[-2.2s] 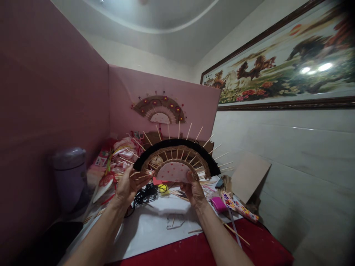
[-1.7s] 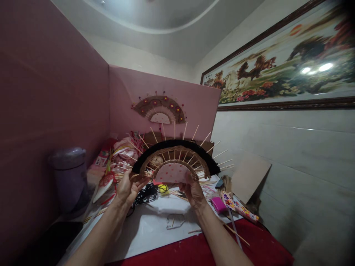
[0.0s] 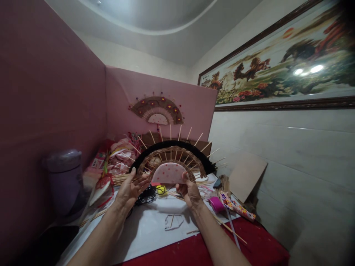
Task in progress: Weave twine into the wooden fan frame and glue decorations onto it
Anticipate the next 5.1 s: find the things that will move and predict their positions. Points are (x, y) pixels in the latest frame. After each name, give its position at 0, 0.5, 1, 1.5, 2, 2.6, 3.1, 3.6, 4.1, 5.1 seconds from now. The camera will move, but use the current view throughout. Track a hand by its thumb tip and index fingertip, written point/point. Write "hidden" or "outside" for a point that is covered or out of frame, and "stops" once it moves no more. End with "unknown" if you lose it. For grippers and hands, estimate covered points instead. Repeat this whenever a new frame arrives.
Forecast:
fan frame with wooden spokes, black weave and pink center: (171, 161) (164, 164) (160, 161) (159, 163) stops
left hand: (136, 171)/(141, 174) (161, 184)/(163, 184) (156, 181)/(156, 178) (156, 182)/(157, 178) (154, 179)/(156, 177) (153, 179)/(155, 176) stops
right hand: (182, 172)/(181, 174) (178, 175)/(173, 178) (195, 168)/(191, 172) (197, 166)/(197, 171) (199, 167)/(196, 173) (198, 170)/(198, 173) (197, 173)/(197, 174) unknown

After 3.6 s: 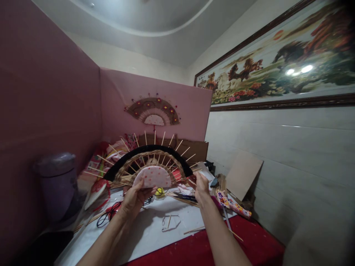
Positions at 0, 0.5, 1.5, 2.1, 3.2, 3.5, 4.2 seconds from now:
fan frame with wooden spokes, black weave and pink center: (152, 164) (152, 164) (154, 165) (154, 164) (156, 165) (149, 167) (145, 169)
left hand: (146, 179)/(148, 176) (145, 179)/(149, 175) (147, 180)/(150, 177) (146, 179)/(149, 177) (147, 177)/(150, 176) (153, 181)/(156, 182) (156, 184)/(160, 186)

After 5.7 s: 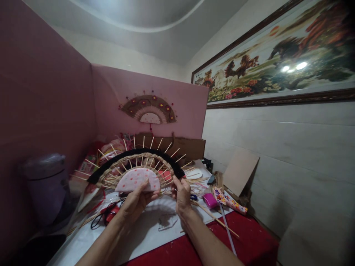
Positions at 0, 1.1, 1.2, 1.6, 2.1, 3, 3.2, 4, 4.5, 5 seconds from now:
right hand: (174, 175)/(174, 181) (174, 174)/(176, 181) (174, 175)/(176, 182) (174, 175)/(176, 182) (183, 171)/(177, 180) (168, 178)/(170, 181) (168, 178)/(170, 183) (175, 175)/(171, 182) (171, 178)/(170, 185) (172, 178)/(169, 185)

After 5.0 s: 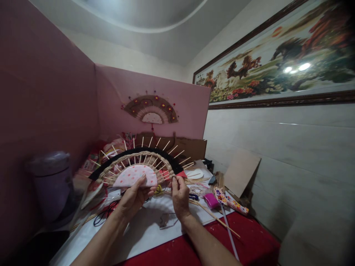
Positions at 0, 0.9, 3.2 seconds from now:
left hand: (147, 178)/(150, 180) (147, 178)/(150, 180) (154, 180)/(158, 187)

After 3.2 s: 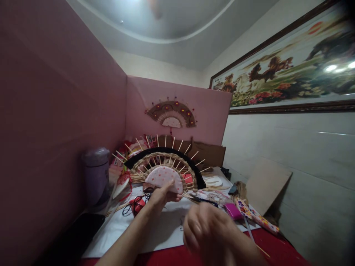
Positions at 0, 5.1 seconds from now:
fan frame with wooden spokes, black weave and pink center: (165, 166) (183, 193)
left hand: (174, 181)/(178, 188) (157, 173)/(158, 174)

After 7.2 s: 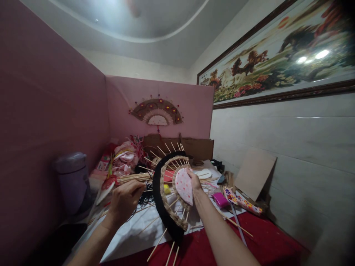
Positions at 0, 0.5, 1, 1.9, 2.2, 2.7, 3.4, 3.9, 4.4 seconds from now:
fan frame with wooden spokes, black weave and pink center: (174, 188) (175, 185) (176, 182) (184, 175) (185, 174) (189, 171) (192, 170) stops
left hand: (146, 187)/(147, 188) (137, 178)/(144, 182) (145, 183)/(151, 185) (149, 190)/(152, 190) (144, 182)/(153, 189) (148, 192)/(152, 191) (151, 191)/(149, 200) (150, 188)/(152, 199) (145, 193)/(150, 192)

